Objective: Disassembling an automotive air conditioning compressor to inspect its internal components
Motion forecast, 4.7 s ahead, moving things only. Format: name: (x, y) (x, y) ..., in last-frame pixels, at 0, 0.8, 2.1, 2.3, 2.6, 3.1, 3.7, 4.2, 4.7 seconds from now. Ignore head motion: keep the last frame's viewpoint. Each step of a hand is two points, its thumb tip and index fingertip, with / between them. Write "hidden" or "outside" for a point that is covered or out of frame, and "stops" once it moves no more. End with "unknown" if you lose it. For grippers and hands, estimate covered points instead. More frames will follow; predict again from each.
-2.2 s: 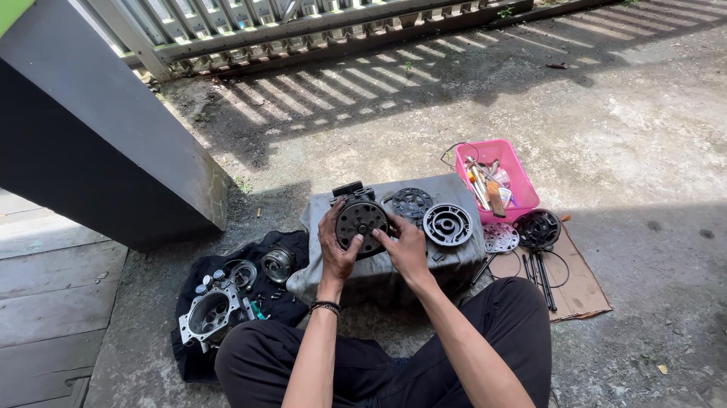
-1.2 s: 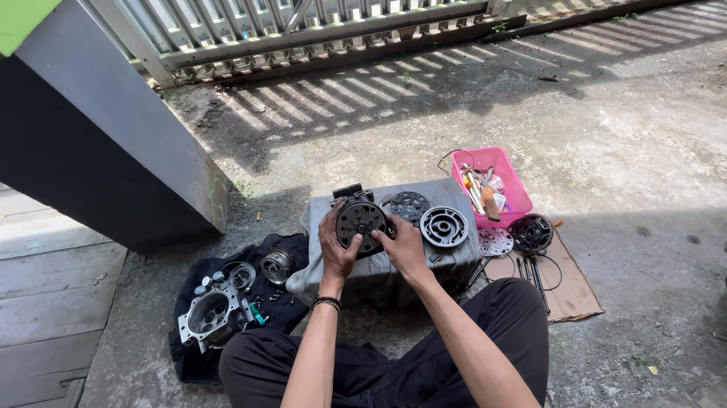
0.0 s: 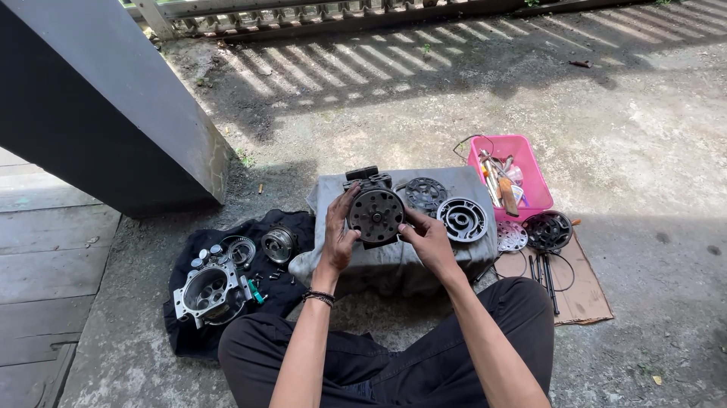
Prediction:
right hand: (402, 228)/(403, 208) (397, 230)/(403, 209) (394, 234)/(405, 213) (394, 233)/(404, 214) (394, 232)/(405, 214) (395, 233)/(402, 214) (395, 235)/(400, 218) (430, 209)/(432, 192) (421, 206)/(425, 200)

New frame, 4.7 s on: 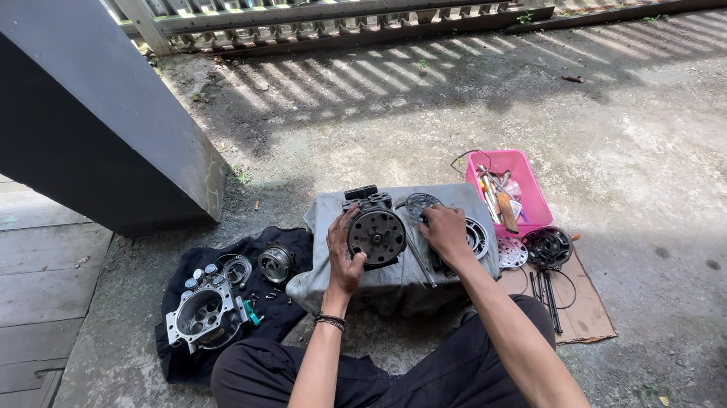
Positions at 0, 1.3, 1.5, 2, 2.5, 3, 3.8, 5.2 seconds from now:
thin black perforated gasket plate: (423, 210) (393, 245) (390, 251) (397, 268) (393, 273) (392, 273) (390, 268) (376, 234)
left hand: (367, 251)/(360, 208) (370, 251)/(376, 240) (372, 252)/(375, 252) (382, 280)/(377, 275) (370, 284)/(369, 287) (383, 292)/(385, 282) (366, 280)/(364, 271) (350, 240)/(346, 230)
right hand: (420, 223)/(423, 217) (423, 241)/(419, 237) (415, 253)/(414, 246) (421, 269)/(423, 262) (416, 277)/(419, 276) (417, 276)/(417, 270) (420, 268)/(416, 262) (403, 236)/(401, 231)

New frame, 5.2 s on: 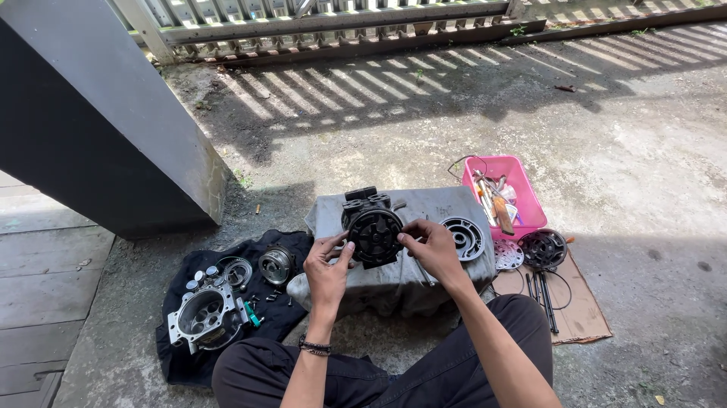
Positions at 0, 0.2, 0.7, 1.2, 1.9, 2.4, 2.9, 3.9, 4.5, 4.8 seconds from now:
left hand: (351, 242)/(347, 232) (351, 242)/(347, 230) (353, 244)/(347, 232) (353, 243)/(348, 230) (352, 243)/(350, 231) (353, 246)/(352, 233) (354, 245)/(358, 231) (365, 239)/(348, 227) (366, 241)/(353, 226) (357, 242)/(349, 222)
right hand: (402, 238)/(401, 233) (402, 238)/(403, 233) (404, 239)/(402, 234) (404, 237)/(403, 232) (405, 236)/(404, 233) (403, 235)/(407, 230) (402, 237)/(396, 214) (391, 238)/(398, 213) (394, 240)/(400, 219) (397, 238)/(401, 218)

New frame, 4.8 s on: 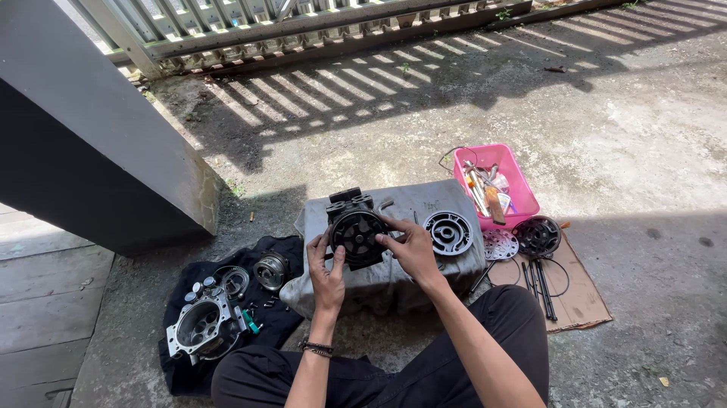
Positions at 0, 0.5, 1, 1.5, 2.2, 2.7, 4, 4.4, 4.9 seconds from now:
round metal compressor end cover: (448, 233) (448, 233) (448, 233) (448, 233) (444, 239) (439, 235) (403, 265) (397, 280) (400, 288)
left hand: (338, 244)/(330, 225) (321, 257)/(322, 264) (327, 257)/(329, 258) (321, 258)/(322, 252) (320, 257)/(317, 251) (323, 258)/(321, 251) (374, 292)/(364, 273) (415, 316)/(406, 292) (391, 311)/(386, 289)
right hand: (378, 237)/(382, 217) (414, 233)/(411, 245) (445, 241)/(446, 254) (443, 261)/(457, 239) (434, 264)/(463, 228) (428, 260)/(458, 214) (400, 305)/(432, 239) (405, 308)/(426, 267) (391, 318)/(413, 244)

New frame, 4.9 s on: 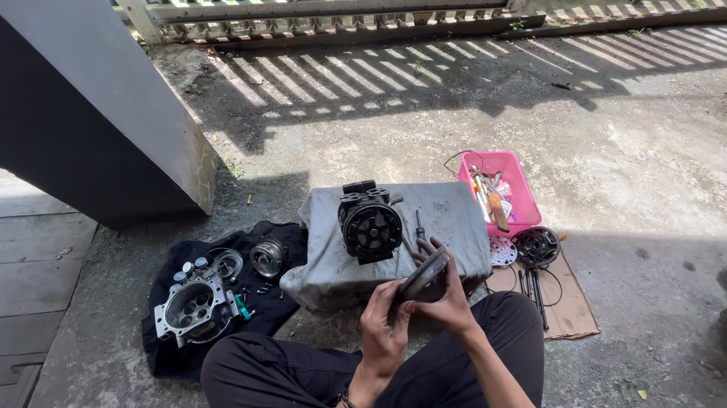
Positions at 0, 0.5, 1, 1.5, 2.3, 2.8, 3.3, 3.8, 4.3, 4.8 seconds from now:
round metal compressor end cover: (423, 280) (400, 259) (404, 264) (397, 274) (400, 283) (386, 260) (382, 258) (380, 250) (380, 236) (382, 237)
left hand: (414, 301)/(409, 280) (380, 273)/(375, 254) (355, 278)/(343, 252) (372, 286)/(364, 260) (371, 296)/(370, 284) (371, 276)/(363, 262) (366, 272)/(361, 254) (369, 254)/(362, 242) (366, 248)/(357, 242) (370, 252)/(360, 252)
right hand: (405, 309)/(432, 237) (418, 274)/(427, 241) (417, 278)/(429, 258) (416, 291)/(424, 291) (415, 287)/(435, 278) (403, 274)/(409, 252) (402, 272)/(400, 258) (394, 265)/(397, 260) (400, 238)/(404, 230) (400, 231)/(405, 219)

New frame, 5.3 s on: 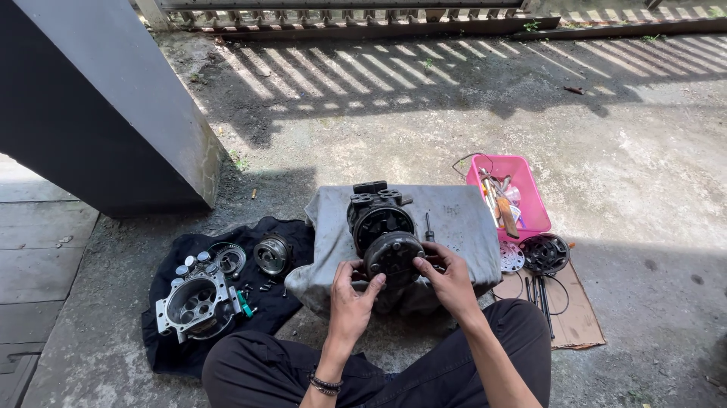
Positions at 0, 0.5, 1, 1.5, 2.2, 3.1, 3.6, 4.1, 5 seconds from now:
round metal compressor end cover: (395, 260) (391, 248) (388, 237) (385, 239) (383, 239) (382, 239) (381, 236) (383, 238) (392, 252)
left hand: (384, 277)/(370, 264) (379, 261)/(366, 250) (376, 251)/(357, 238) (375, 252)/(357, 240) (374, 251)/(357, 239) (372, 251)/(351, 241) (370, 248)/(350, 237) (370, 249)/(352, 239) (380, 275)/(374, 257)
right hand: (417, 262)/(418, 246) (416, 254)/(415, 241) (408, 243)/(417, 228) (406, 242)/(416, 227) (404, 240)/(414, 226) (405, 239)/(414, 228) (403, 236)/(412, 227) (405, 238)/(413, 226) (415, 259)/(413, 228)

